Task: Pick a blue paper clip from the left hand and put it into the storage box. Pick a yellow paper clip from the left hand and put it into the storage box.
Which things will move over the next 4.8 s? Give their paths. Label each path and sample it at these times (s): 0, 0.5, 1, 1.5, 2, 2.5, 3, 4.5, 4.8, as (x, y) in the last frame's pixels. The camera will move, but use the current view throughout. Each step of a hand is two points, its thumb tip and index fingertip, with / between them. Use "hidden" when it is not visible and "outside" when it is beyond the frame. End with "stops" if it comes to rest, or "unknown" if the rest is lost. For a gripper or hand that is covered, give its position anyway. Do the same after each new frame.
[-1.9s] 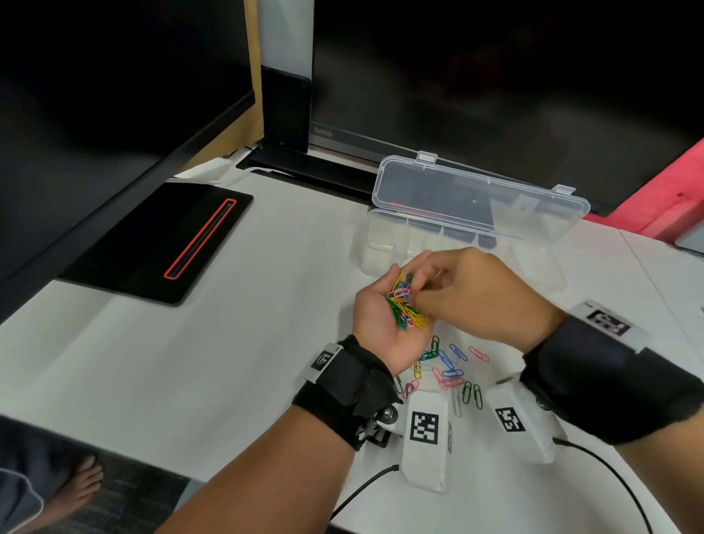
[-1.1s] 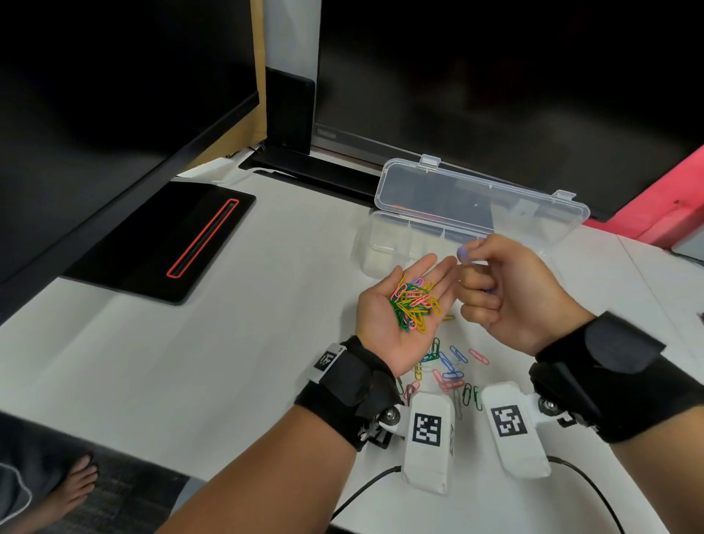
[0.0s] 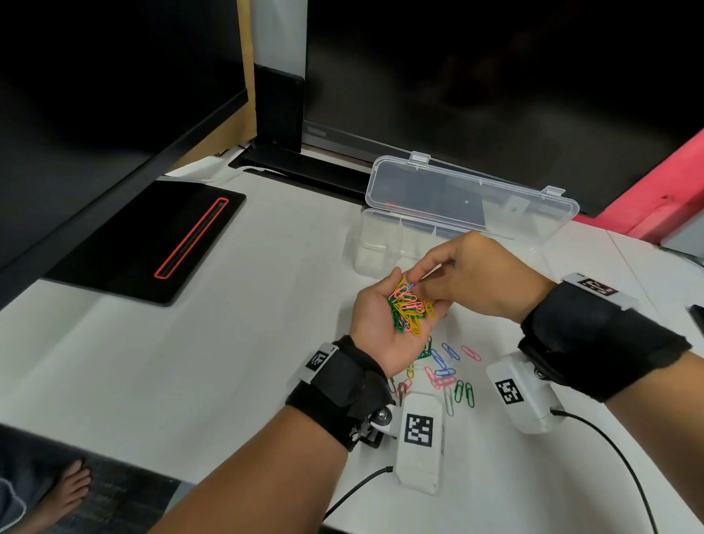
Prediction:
handful of mixed colored paper clips: (408, 308) (400, 303) (395, 297) (387, 301) (388, 303) (389, 300) (388, 295) (394, 302) (395, 302)
blue paper clips: hidden (418, 261) (503, 247) (494, 258) (486, 268) (478, 278) hidden hidden hidden
yellow paper clips: (415, 313) (406, 308) (401, 302) (392, 307) (394, 309) (395, 306) (392, 300) (402, 310) (402, 310)
left hand: (406, 270)/(436, 267) (396, 268)/(430, 261) (386, 265)/(419, 257) (381, 268)/(415, 258) (383, 267)/(415, 257) (381, 268)/(414, 257) (376, 262)/(410, 250) (384, 268)/(425, 254) (386, 267)/(418, 254)
right hand: (414, 288)/(407, 284) (426, 264)/(425, 274) (501, 251)/(502, 254) (534, 247)/(556, 286) (504, 175)/(509, 202) (515, 184)/(503, 218) (400, 310)/(392, 289) (410, 288)/(406, 276) (416, 272)/(409, 274)

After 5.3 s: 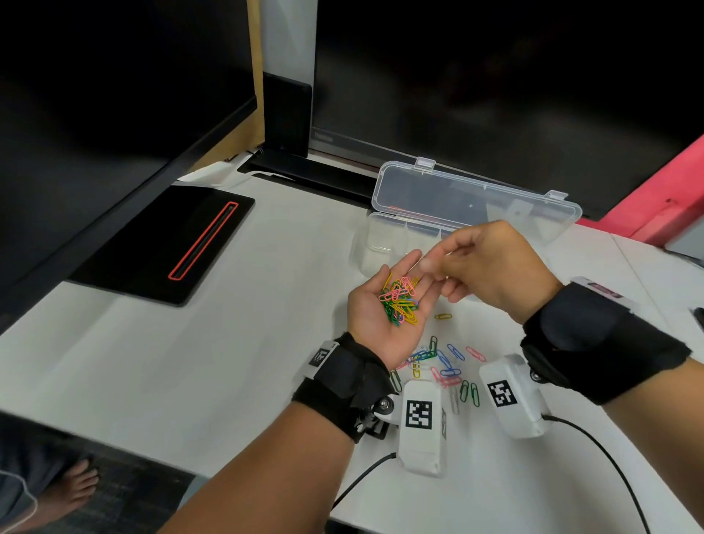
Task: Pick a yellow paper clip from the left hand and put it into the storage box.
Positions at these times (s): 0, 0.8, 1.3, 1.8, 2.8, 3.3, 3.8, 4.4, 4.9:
yellow paper clips: (406, 310) (415, 294) (464, 276) (458, 281) (446, 290) (443, 278) (440, 266) (448, 290) hidden
right hand: (422, 263)/(429, 267) (413, 301)/(423, 318) (442, 257)/(469, 287) (392, 257)/(415, 262) (428, 265)/(400, 270) (398, 294)/(396, 299) (434, 263)/(439, 269) (429, 255)/(419, 274) (397, 298)/(387, 297)

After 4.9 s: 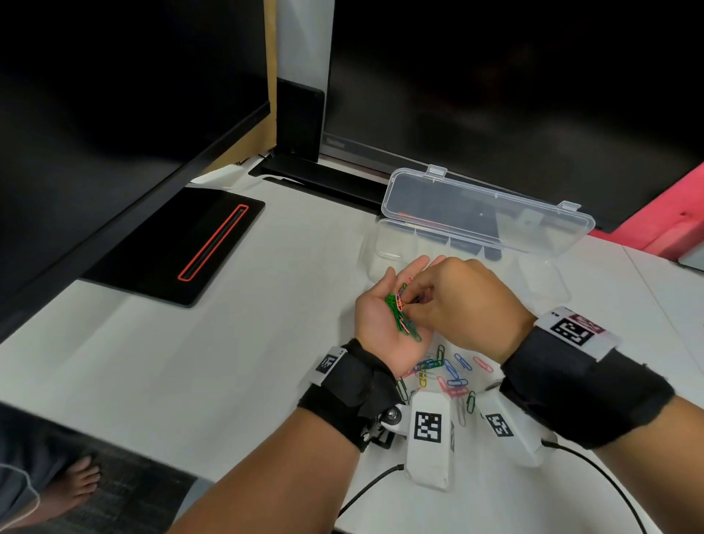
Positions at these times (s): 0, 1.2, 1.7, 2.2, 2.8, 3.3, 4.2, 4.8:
yellow paper clips: hidden (430, 269) hidden hidden (506, 260) hidden hidden hidden
left hand: (394, 275)/(428, 267) (396, 274)/(428, 265) (399, 273)/(434, 266) (404, 274)/(438, 274) (396, 268)/(433, 265) (394, 262)/(438, 264) (392, 265)/(444, 270) (394, 264)/(443, 269)
right hand: (405, 305)/(395, 304) (441, 265)/(443, 277) (468, 228)/(486, 254) (434, 285)/(427, 286) (504, 244)/(507, 254) (426, 252)/(468, 257) (420, 298)/(399, 295) (425, 300)/(401, 295)

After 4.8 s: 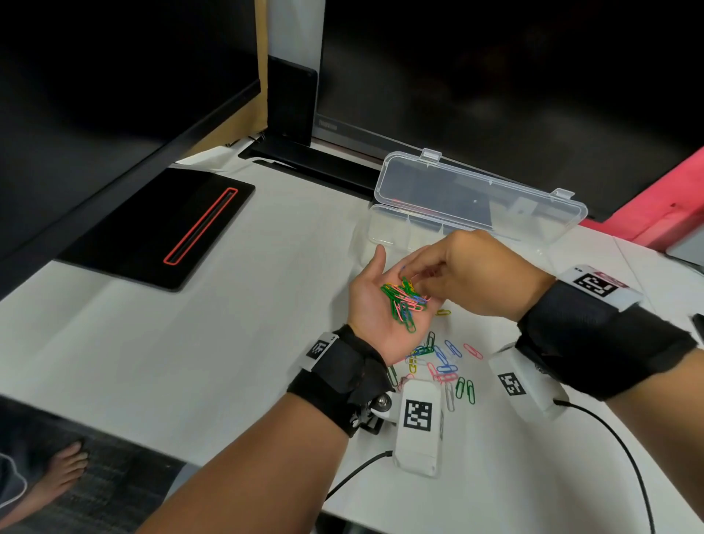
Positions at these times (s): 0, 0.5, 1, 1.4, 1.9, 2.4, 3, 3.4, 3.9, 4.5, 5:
yellow paper clips: hidden hidden hidden (416, 253) (422, 235) (459, 220) (470, 238) (478, 250) (487, 265) hidden hidden
right hand: (416, 287)/(393, 281) (408, 283)/(389, 285) (412, 277)/(400, 280) (418, 265)/(417, 270) (417, 250)/(431, 259) (463, 232)/(482, 237) (412, 231)/(447, 252) (389, 279)/(388, 280) (473, 255)/(470, 248) (466, 235)/(461, 237) (400, 279)/(392, 282)

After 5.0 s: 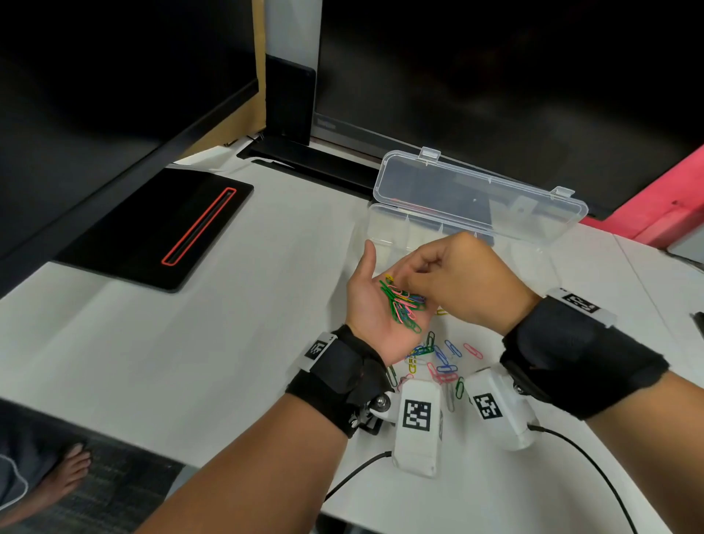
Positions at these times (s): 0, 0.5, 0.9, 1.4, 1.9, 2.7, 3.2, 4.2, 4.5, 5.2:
handful of mixed colored paper clips: (403, 303) (404, 303) (406, 297) (404, 298) (403, 299) (400, 293) (397, 294) stops
yellow paper clips: hidden hidden (494, 260) hidden hidden (482, 274) hidden hidden (448, 275) hidden
left hand: (377, 245)/(446, 259) (380, 243)/(449, 255) (380, 242)/(434, 256) (376, 234)/(433, 257) (372, 237)/(435, 260) (385, 256)/(424, 248) (392, 262)/(427, 252) (389, 267)/(423, 258) (391, 262)/(425, 251) (389, 262)/(425, 252)
right hand: (399, 279)/(391, 282) (404, 269)/(404, 270) (477, 244)/(499, 246) (425, 276)/(411, 279) (415, 289)/(409, 287) (461, 255)/(471, 243) (404, 299)/(391, 281) (406, 288)/(397, 291) (409, 283)/(405, 286) (399, 299)/(388, 298)

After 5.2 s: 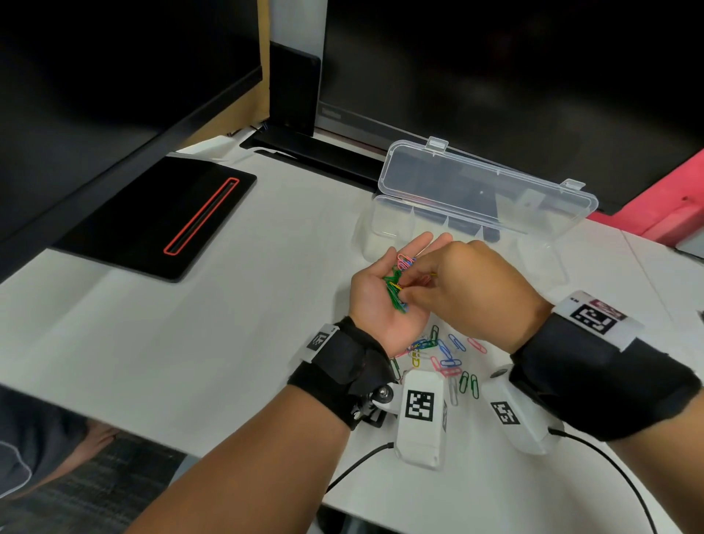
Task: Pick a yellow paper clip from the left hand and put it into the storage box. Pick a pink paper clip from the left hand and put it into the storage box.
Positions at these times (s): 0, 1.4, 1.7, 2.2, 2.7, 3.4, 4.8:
handful of mixed colored paper clips: (398, 284) (368, 269) (368, 265) (371, 267) (376, 271) (390, 288) (394, 285)
yellow paper clips: hidden hidden (480, 232) (450, 267) hidden hidden hidden
pink paper clip: hidden hidden hidden hidden hidden (403, 283) (409, 251)
left hand: (394, 255)/(430, 245) (367, 239)/(399, 228) (366, 237)/(399, 227) (366, 235)/(399, 228) (372, 239)/(405, 234) (385, 258)/(422, 255) (383, 237)/(432, 248)
right hand: (403, 291)/(392, 291) (494, 184)/(516, 210) (486, 185)/(494, 203) (468, 174)/(476, 197) (396, 279)/(386, 268) (411, 279)/(402, 280) (413, 243)/(406, 249)

